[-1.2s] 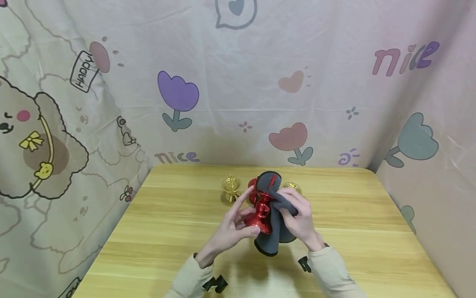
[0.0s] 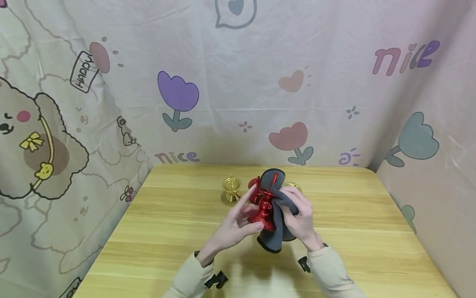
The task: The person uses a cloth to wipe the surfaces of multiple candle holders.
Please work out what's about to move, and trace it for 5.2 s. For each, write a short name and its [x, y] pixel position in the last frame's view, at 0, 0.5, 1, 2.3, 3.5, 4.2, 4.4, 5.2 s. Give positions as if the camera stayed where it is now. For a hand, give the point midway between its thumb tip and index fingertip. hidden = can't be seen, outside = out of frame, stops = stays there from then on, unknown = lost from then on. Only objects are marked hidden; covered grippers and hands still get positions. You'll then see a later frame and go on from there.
red candle holder: [265, 208] [265, 207] [263, 207] [264, 209] [265, 208] [258, 199] stops
right hand: [273, 198] [273, 197] [271, 198] [271, 199] [272, 198] [265, 206] stops

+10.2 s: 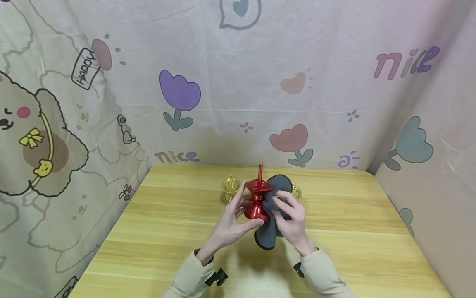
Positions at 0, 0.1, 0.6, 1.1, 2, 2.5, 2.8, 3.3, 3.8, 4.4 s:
right hand: [265, 203] [265, 206] [266, 205] [264, 208] [263, 203] [263, 202] [263, 207] [261, 221] [268, 212] [260, 218]

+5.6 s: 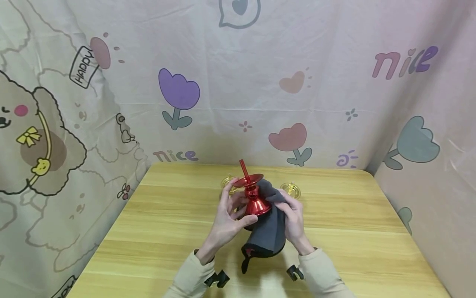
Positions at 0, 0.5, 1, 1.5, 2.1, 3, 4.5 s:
dark gray cloth: [270, 223] [266, 213] [266, 216] [267, 213] [267, 210] [268, 208] [265, 218]

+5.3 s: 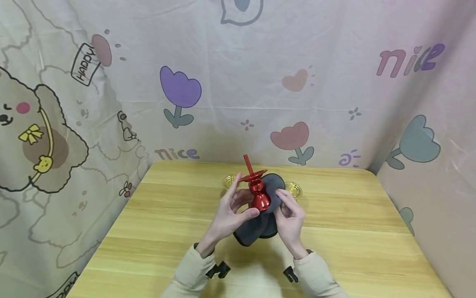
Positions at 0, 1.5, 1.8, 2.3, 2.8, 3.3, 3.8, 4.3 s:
red candle holder: [257, 189] [256, 191] [252, 194] [244, 198] [212, 196] [208, 200] stops
dark gray cloth: [268, 214] [270, 210] [268, 206] [267, 216] [282, 218] [288, 220] [294, 218] [325, 217]
left hand: [246, 191] [250, 193] [244, 188] [236, 191] [208, 192] [203, 197] [203, 198] [188, 200]
right hand: [269, 198] [269, 201] [267, 204] [270, 203] [290, 201] [296, 202] [305, 201] [337, 197]

